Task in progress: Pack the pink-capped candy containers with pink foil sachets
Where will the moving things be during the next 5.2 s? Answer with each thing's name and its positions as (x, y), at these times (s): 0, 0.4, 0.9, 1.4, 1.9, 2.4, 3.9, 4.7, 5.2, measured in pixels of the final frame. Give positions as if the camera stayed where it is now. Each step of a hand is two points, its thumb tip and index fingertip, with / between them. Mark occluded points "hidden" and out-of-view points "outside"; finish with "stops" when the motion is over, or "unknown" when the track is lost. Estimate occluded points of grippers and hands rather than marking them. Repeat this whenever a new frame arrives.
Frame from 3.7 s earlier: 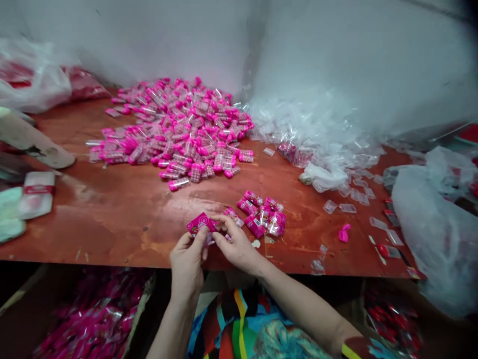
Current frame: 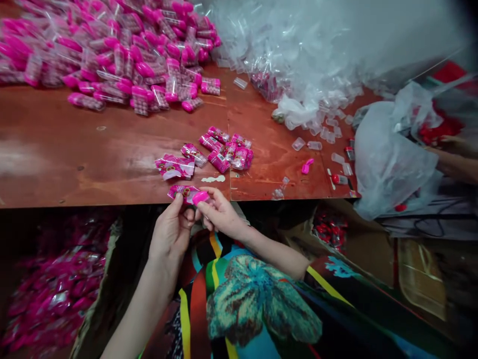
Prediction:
pink foil sachet: (180, 192) (180, 194) (182, 197) (183, 195) (183, 191) (193, 193) hidden hidden hidden
pink-capped candy container: (199, 197) (210, 202) (205, 201) (199, 205) (202, 205) hidden hidden hidden hidden
pink foil sachet: hidden hidden hidden hidden hidden hidden (162, 164) (151, 154) (136, 154)
pink-capped candy container: (192, 105) (192, 105) (192, 105) (192, 105) (192, 105) (192, 105) (192, 105) (192, 105) (178, 110)
left hand: (184, 192)/(189, 197) (181, 191)/(183, 197) (186, 191)/(187, 202) (194, 194)/(196, 209) (202, 195)/(204, 209) (204, 195)/(202, 207) (173, 172)/(172, 178) (157, 156)/(156, 174) (138, 152)/(139, 174)
right hand: (196, 202)/(198, 193) (213, 191)/(200, 199) (197, 207)/(205, 197) (199, 209)/(202, 196) (207, 206)/(203, 194) (202, 203)/(200, 192) (174, 170)/(173, 157) (165, 147)/(154, 144) (181, 108)/(179, 108)

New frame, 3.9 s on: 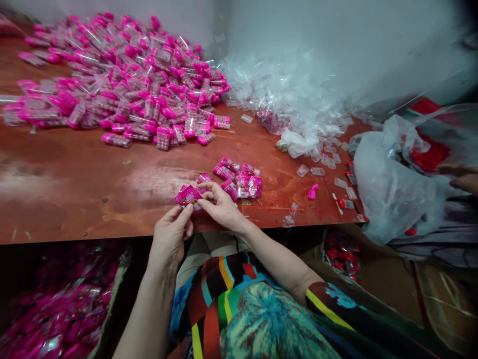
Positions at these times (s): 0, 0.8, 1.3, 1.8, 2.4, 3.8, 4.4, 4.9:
pink foil sachet: (187, 196) (177, 187) (165, 188) (162, 203) (173, 210) (190, 207) (187, 208) (184, 213)
pink-capped candy container: (206, 139) (206, 139) (196, 143) (199, 208) (197, 221) (204, 217) (199, 215) (194, 223)
left hand: (198, 205)/(194, 209) (185, 191)/(181, 205) (169, 187)/(165, 205) (164, 200)/(163, 213) (180, 209)/(184, 220) (204, 214)/(206, 225) (201, 215)/(202, 226) (197, 222)/(199, 232)
right hand: (196, 201)/(195, 188) (189, 180)/(179, 177) (200, 142)/(197, 142) (199, 194)/(197, 207) (201, 216)/(195, 205) (204, 217)/(201, 201) (201, 222)/(198, 205) (197, 223)/(193, 208)

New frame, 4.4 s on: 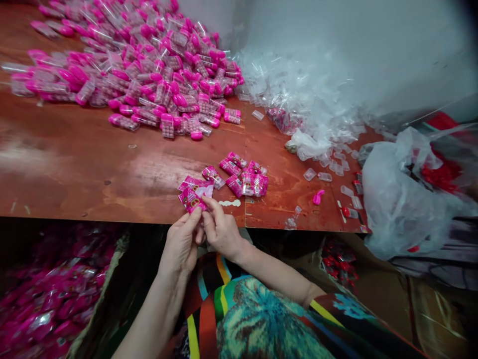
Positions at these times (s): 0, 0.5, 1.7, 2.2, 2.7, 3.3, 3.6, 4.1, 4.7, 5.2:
pink foil sachet: (190, 199) (187, 204) (176, 206) (180, 205) (188, 203) (191, 216) (187, 220) (133, 208) (58, 193) (58, 193)
pink-capped candy container: (200, 208) (193, 216) (189, 221) (190, 215) (191, 212) hidden hidden hidden hidden hidden
pink-capped candy container: (168, 126) (168, 126) (168, 126) (168, 126) (168, 126) (168, 126) (168, 126) (168, 126) (161, 124) (196, 154)
left hand: (204, 208)/(204, 220) (199, 215)/(200, 226) (190, 210)/(194, 216) (191, 211)/(197, 218) (195, 212)/(197, 221) (198, 219)/(200, 233) (192, 218)/(194, 233) unknown
right hand: (202, 215)/(201, 198) (198, 216)/(196, 200) (191, 221)/(191, 203) (193, 221)/(192, 205) (194, 226)/(195, 203) (195, 229)/(196, 209) (193, 236)/(192, 211) (182, 216)/(176, 200) (163, 131)/(166, 122) (192, 163)/(192, 148)

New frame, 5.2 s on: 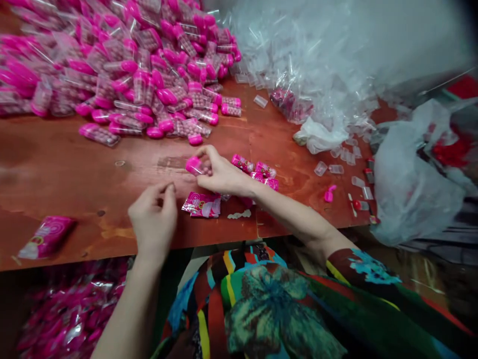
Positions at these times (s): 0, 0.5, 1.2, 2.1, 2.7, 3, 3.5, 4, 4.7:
pink foil sachet: (202, 203) (206, 205) (198, 213) (196, 215) (200, 216) (203, 215) (198, 217) (182, 225) (68, 240)
pink-capped candy container: (198, 167) (231, 183) (222, 207) (225, 218) (224, 225) (227, 227) hidden hidden hidden
left hand: (177, 186)/(179, 182) (207, 218)/(210, 208) (212, 221)/(207, 235) (202, 215)/(196, 228) (222, 225)/(218, 240) (226, 228)/(215, 243) (221, 231)/(219, 245) (188, 231)/(191, 231) (116, 137)/(99, 127)
right hand: (195, 179)/(192, 160) (221, 191)/(226, 172) (207, 224)/(210, 197) (220, 227)/(218, 208) (218, 235)/(215, 211) (216, 241)/(215, 208) (217, 233)/(212, 211) (208, 244)/(202, 219) (158, 136)/(148, 130)

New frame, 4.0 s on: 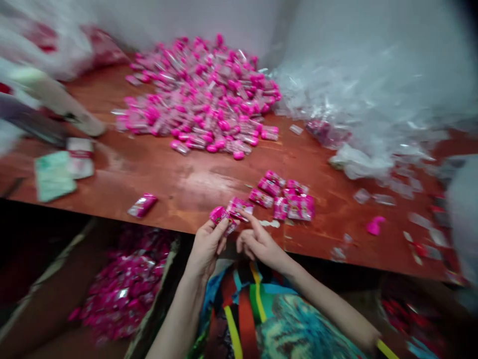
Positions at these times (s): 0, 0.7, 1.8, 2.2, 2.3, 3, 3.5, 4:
pink foil sachet: (219, 214) (150, 206) stops
pink-capped candy container: hidden (212, 141) (258, 195) (259, 208) (259, 209) (258, 207) (257, 204) (255, 201)
left hand: (226, 214)/(226, 219) (190, 146)/(181, 139) (244, 215)/(243, 207) (238, 213)/(237, 206) (237, 212)/(236, 204) (233, 212)/(232, 204) (241, 215)/(243, 207) (247, 208)/(242, 216)
right hand: (239, 230)/(235, 213) (214, 147)/(208, 143) (252, 188)/(249, 182) (253, 207)/(252, 202) (253, 207)/(252, 202) (249, 211)/(249, 200) (248, 209)/(249, 194) (245, 207)/(247, 191)

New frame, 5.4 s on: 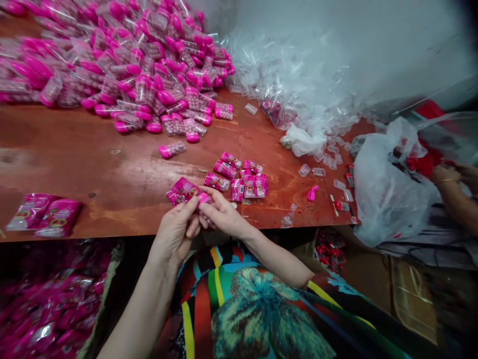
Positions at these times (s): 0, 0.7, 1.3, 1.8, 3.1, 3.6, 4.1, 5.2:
pink foil sachet: (186, 190) (171, 188) (179, 188) (175, 197) (96, 183) stops
pink-capped candy container: (204, 200) (191, 200) (192, 198) hidden hidden hidden hidden hidden
bunch of pink-capped candy containers: (24, 80) (24, 80) (24, 80) (24, 80) hidden hidden (153, 142) (140, 131)
left hand: (201, 197)/(201, 212) (187, 193)/(190, 208) (191, 200)/(197, 209) (187, 204)/(193, 219) unknown
right hand: (198, 205)/(195, 187) (193, 207)/(190, 187) (193, 198)/(187, 185) (186, 210)/(183, 192) (145, 146)/(137, 140) (143, 141)/(136, 119) (179, 151)/(173, 136) (174, 170)/(168, 165)

